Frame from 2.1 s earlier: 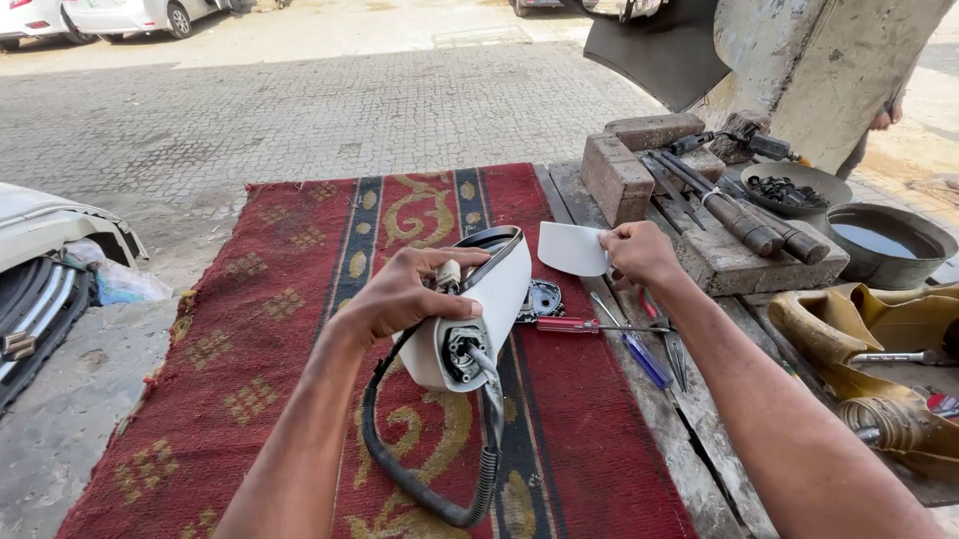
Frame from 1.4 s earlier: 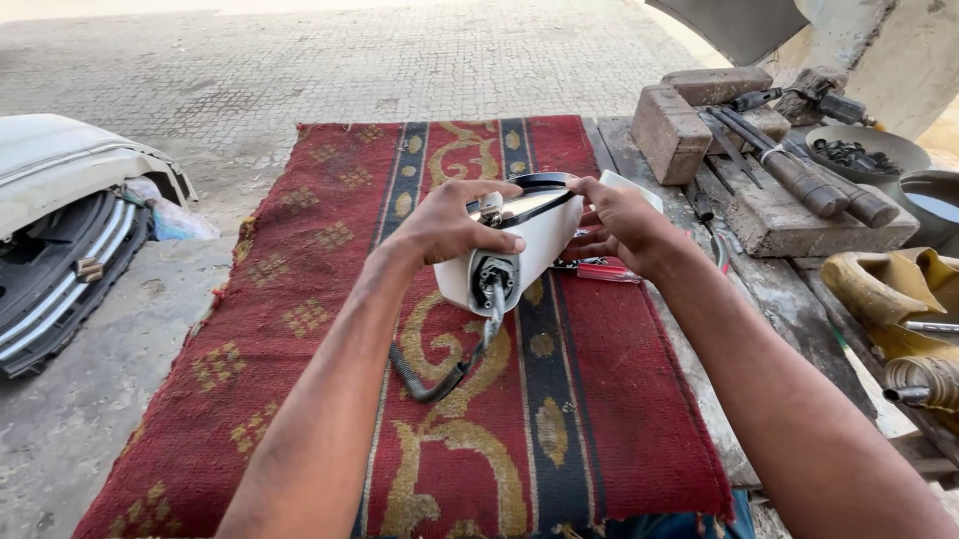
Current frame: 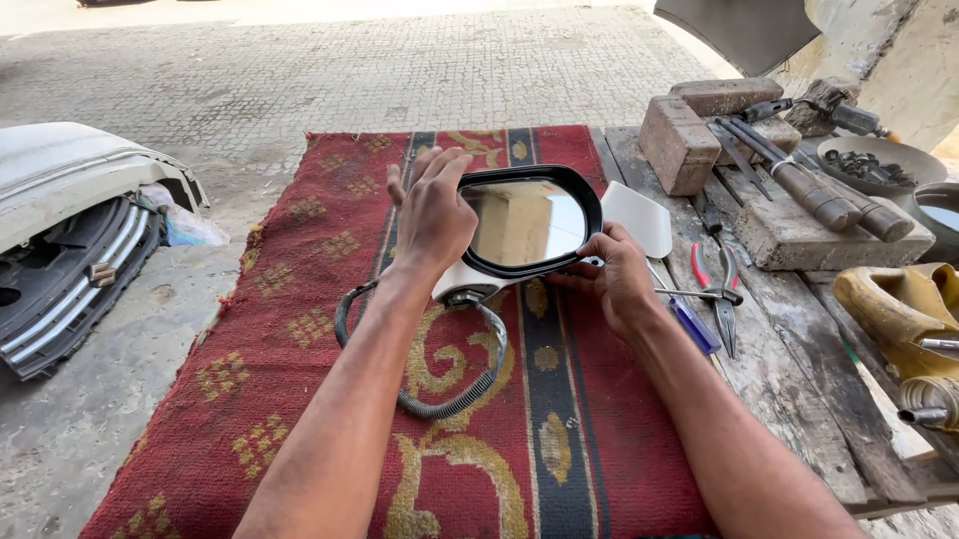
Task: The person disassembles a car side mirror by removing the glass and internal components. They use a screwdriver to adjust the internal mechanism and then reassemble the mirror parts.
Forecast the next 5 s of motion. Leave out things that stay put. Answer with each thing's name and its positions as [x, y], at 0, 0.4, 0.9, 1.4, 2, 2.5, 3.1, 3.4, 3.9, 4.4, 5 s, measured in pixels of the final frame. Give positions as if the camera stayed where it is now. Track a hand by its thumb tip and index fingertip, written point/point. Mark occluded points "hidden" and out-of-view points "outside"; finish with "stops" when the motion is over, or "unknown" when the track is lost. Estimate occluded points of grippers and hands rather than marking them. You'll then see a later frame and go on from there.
purple-handled screwdriver: [685, 313] [685, 313] [696, 316] [708, 210] [572, 260] [570, 259] [571, 261] [568, 265] [564, 267] [561, 258] [564, 272]
left hand: [449, 196]/[468, 161] [502, 190]/[480, 179] [492, 186]/[486, 185] [506, 188]/[487, 189] [515, 206]/[508, 189] [531, 220]/[511, 197] [544, 266]/[509, 201] [533, 255]/[511, 202] [534, 262]/[514, 207] [526, 258]/[510, 222] [529, 245]/[512, 203]
right hand: [579, 250]/[580, 226] [617, 239]/[608, 236] [655, 265]/[661, 269] [723, 139]/[721, 143] [587, 275]/[560, 276] [594, 276]/[584, 284] [595, 287]/[581, 271] [593, 288]/[580, 277] [584, 295]/[563, 269] [587, 289]/[562, 266] [568, 291]/[557, 261]

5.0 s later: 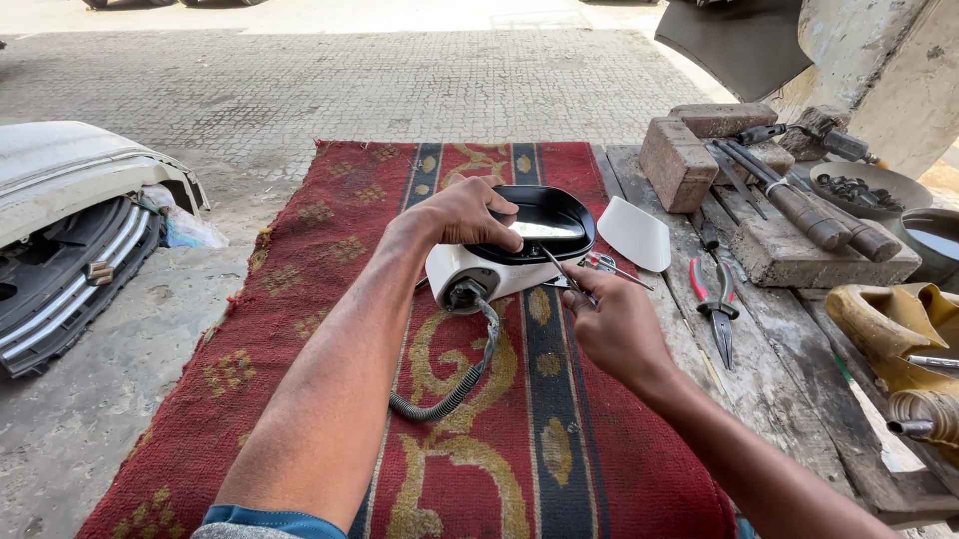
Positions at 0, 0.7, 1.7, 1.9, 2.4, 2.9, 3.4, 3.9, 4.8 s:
purple-handled screwdriver: [566, 275] [564, 269] [561, 255] [564, 252] [572, 260] [570, 253] [564, 249] [559, 249] [579, 226]
right hand: [569, 294]/[559, 266] [567, 290]/[555, 262] [579, 288]/[567, 264] [595, 281]/[568, 256] [586, 286]/[566, 258] [589, 280]/[571, 257] [594, 281]/[569, 254] [577, 274]/[557, 257] [603, 238]/[596, 232]

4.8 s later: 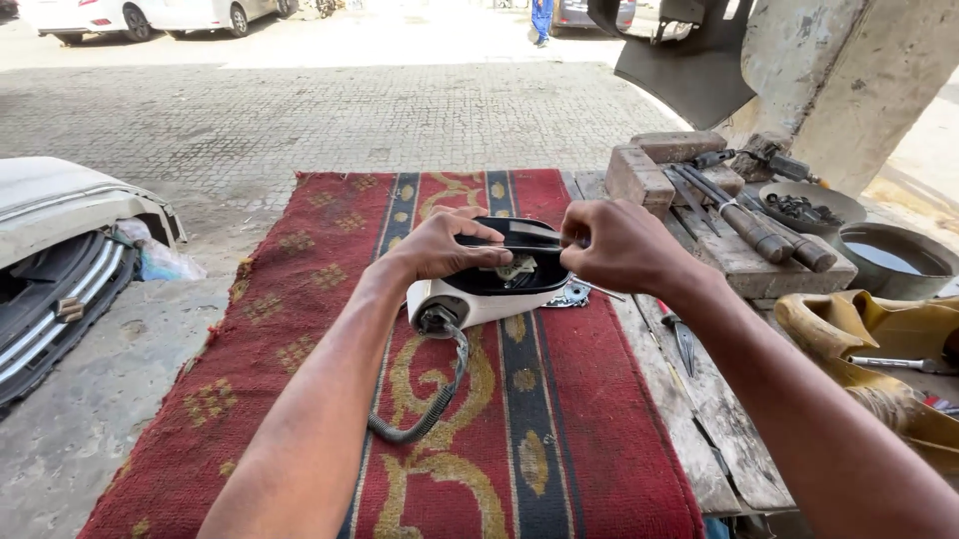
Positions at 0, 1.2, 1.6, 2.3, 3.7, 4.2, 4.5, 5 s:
white car side mirror housing with cable: [494, 273] [491, 275] [494, 273] [494, 266] [519, 303] [515, 314] stops
purple-handled screwdriver: [548, 249] [517, 253] [526, 221] [508, 209] [561, 182] [534, 211] [543, 205] [561, 190]
mirror glass: [521, 237] [489, 248] [492, 240] [490, 229] [531, 216] [517, 218] [520, 224] [530, 230]
beige mirror adjuster mechanism: [515, 268] [517, 276] [512, 270] [508, 263] [517, 305] [515, 319] stops
left hand: [507, 264]/[501, 240] [502, 271]/[429, 240] [502, 266]/[432, 241] [498, 265]/[433, 238] [503, 321]/[473, 244] [503, 334]/[463, 246] [505, 330]/[466, 246] [505, 325]/[468, 247]
right hand: [570, 259]/[564, 253] [541, 258]/[531, 258] [538, 236]/[530, 240] [525, 222]/[521, 220] [565, 210]/[551, 202] [547, 219]/[532, 207] [578, 225]/[536, 238] [580, 215]/[546, 225]

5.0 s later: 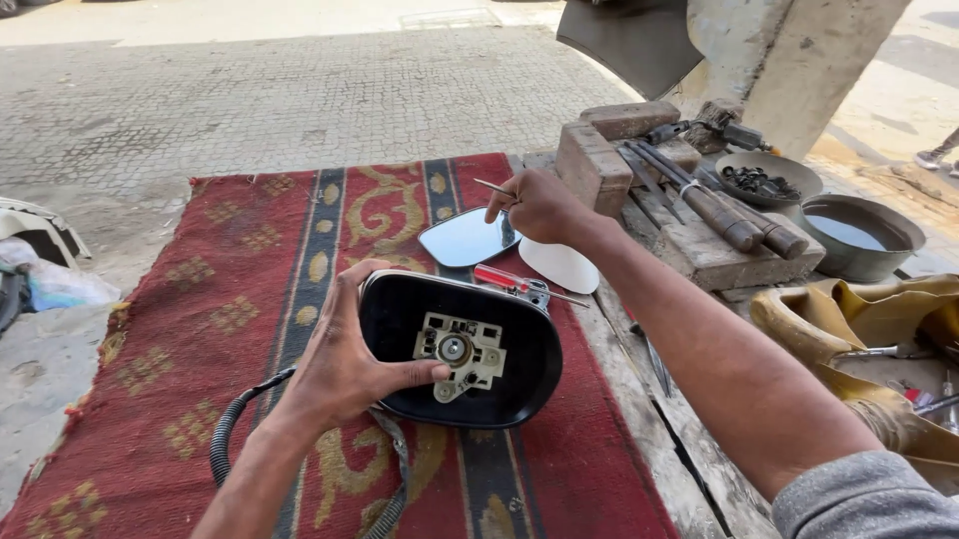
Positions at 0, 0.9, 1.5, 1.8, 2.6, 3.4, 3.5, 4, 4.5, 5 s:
white car side mirror housing with cable: [457, 349] [427, 320] [426, 305] [420, 296] [411, 297] stops
purple-handled screwdriver: [499, 190] [517, 290] [529, 353] stops
beige mirror adjuster mechanism: [458, 353] [435, 317] [430, 308] [429, 308] [424, 302] [413, 299] [414, 299] [410, 296] [422, 293] [423, 292]
left hand: [444, 371]/[390, 272] [374, 272]/[371, 257] [364, 264]/[365, 261] [348, 270]/[366, 259] [338, 274]/[359, 270] [346, 274]/[365, 272] [346, 273]/[364, 272] [338, 273]/[359, 272] stops
right hand: [526, 212]/[487, 227] [512, 301]/[506, 298] [492, 258]/[488, 239] [443, 351]/[419, 271] [440, 329]/[399, 306] [427, 332]/[389, 312] [430, 330]/[394, 310] [423, 325]/[387, 310] [423, 328]/[396, 279] [415, 336]/[390, 290]

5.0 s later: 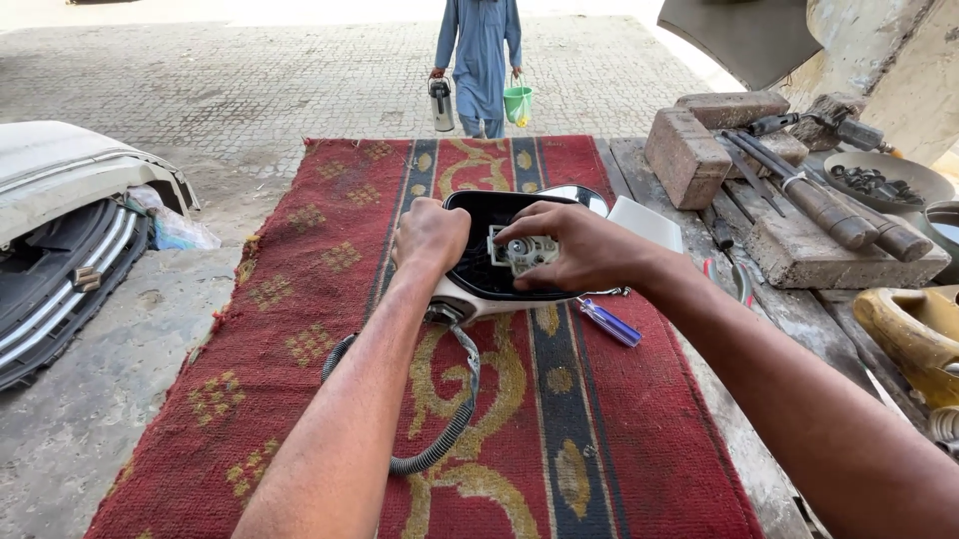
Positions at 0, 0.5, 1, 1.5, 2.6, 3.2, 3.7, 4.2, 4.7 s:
left hand: [445, 223]/[459, 226] [442, 225]/[449, 228] [448, 223]/[451, 227] [444, 222]/[451, 226] [476, 243]/[463, 232] [457, 239]/[470, 222] [449, 237]/[464, 223] stops
right hand: [512, 289]/[493, 246] [512, 274]/[486, 232] [514, 289]/[502, 231] [514, 289]/[504, 228] [506, 275]/[504, 227] [535, 284]/[511, 243] [546, 287]/[512, 285] [546, 281]/[514, 285] [532, 276]/[501, 279]

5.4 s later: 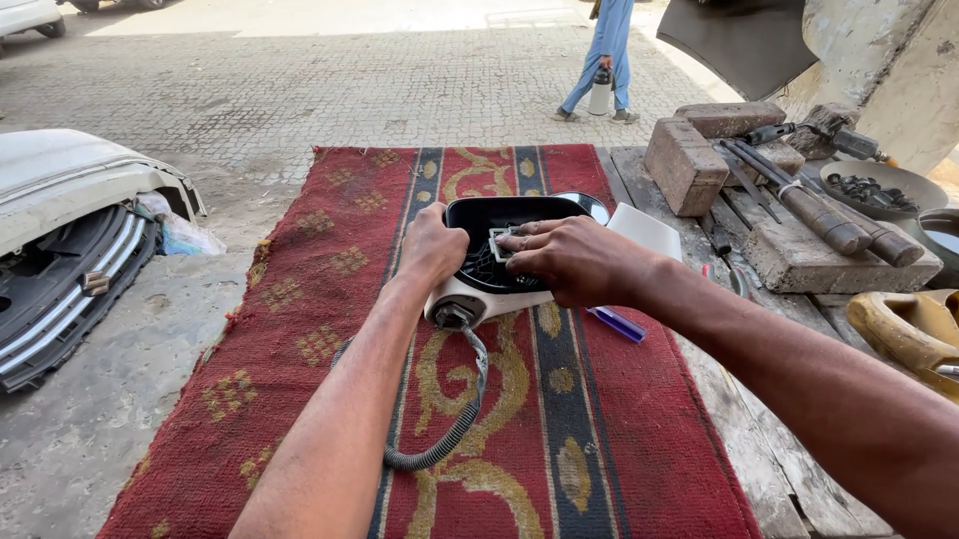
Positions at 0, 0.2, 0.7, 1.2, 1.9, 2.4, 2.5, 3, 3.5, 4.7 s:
white car side mirror housing with cable: [499, 255] [500, 255] [507, 257] [507, 255] [509, 256] [512, 254] [512, 256] [511, 254] [515, 253] [521, 256]
beige mirror adjuster mechanism: [509, 246] [509, 246] [514, 255] [516, 250] [522, 253] stops
left hand: [451, 241]/[462, 227] [454, 243]/[464, 227] [460, 237]/[467, 223] [459, 238]/[468, 225] [461, 237]/[470, 224] [463, 235]/[470, 220] [465, 234]/[471, 218] [465, 233]/[470, 220] [469, 231]/[472, 217] [469, 224]/[468, 216]
right hand: [532, 268]/[498, 279] [539, 269]/[496, 279] [558, 267]/[506, 275] [540, 279]/[515, 281] [535, 280]/[522, 262] [532, 281]/[540, 273] [531, 280]/[541, 273] [535, 277]/[539, 271] [534, 277]/[545, 271] [534, 281]/[536, 271]

